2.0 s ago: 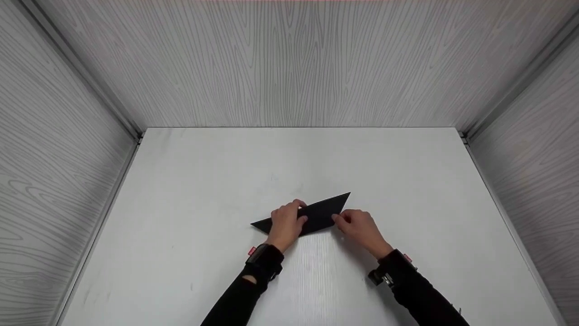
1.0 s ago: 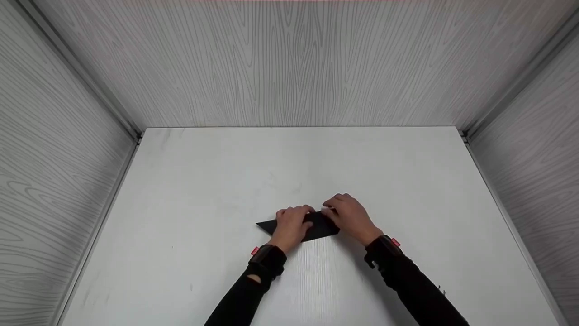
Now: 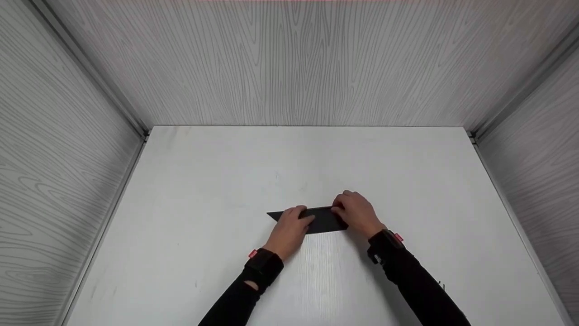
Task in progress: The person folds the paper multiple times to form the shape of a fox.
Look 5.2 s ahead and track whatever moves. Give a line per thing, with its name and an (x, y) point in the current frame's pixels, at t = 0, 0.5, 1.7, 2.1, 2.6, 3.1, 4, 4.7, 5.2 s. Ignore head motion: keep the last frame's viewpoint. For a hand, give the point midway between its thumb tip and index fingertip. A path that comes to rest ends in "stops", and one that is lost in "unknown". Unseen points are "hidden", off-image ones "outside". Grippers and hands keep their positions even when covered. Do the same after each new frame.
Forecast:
right hand: (329, 204) (346, 203) (345, 212) (337, 222) (333, 232) (328, 234) (325, 246) stops

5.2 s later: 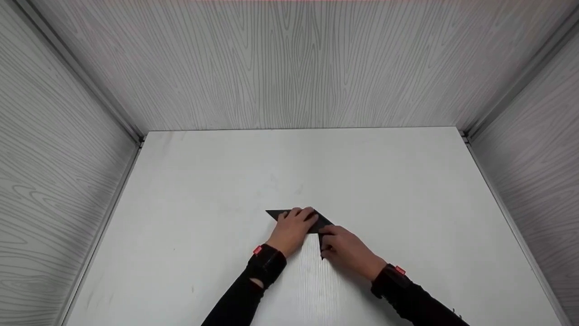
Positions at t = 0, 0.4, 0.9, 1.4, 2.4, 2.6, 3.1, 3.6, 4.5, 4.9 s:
right hand: (320, 249) (320, 249) (320, 247) (318, 241) (318, 206) (317, 207) (319, 208) (329, 216) (345, 229) (342, 224)

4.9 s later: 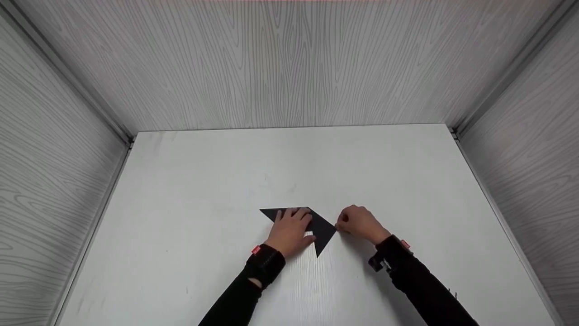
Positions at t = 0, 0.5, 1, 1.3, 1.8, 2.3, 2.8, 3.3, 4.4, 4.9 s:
right hand: (336, 222) (325, 216) (315, 207) (309, 204) (313, 205) (316, 210) (328, 220) (334, 223) (324, 215) (316, 209)

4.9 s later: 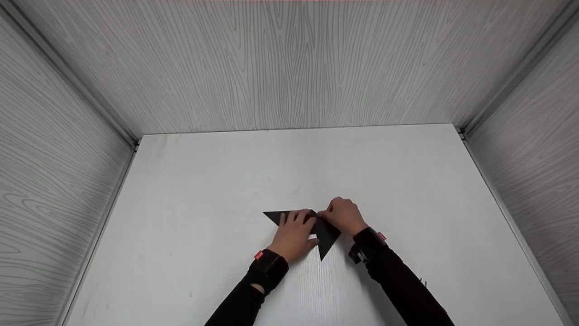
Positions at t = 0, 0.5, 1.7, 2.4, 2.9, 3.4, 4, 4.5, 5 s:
right hand: (321, 211) (317, 210) (315, 207) (331, 218) (340, 225) (329, 221) (315, 216) stops

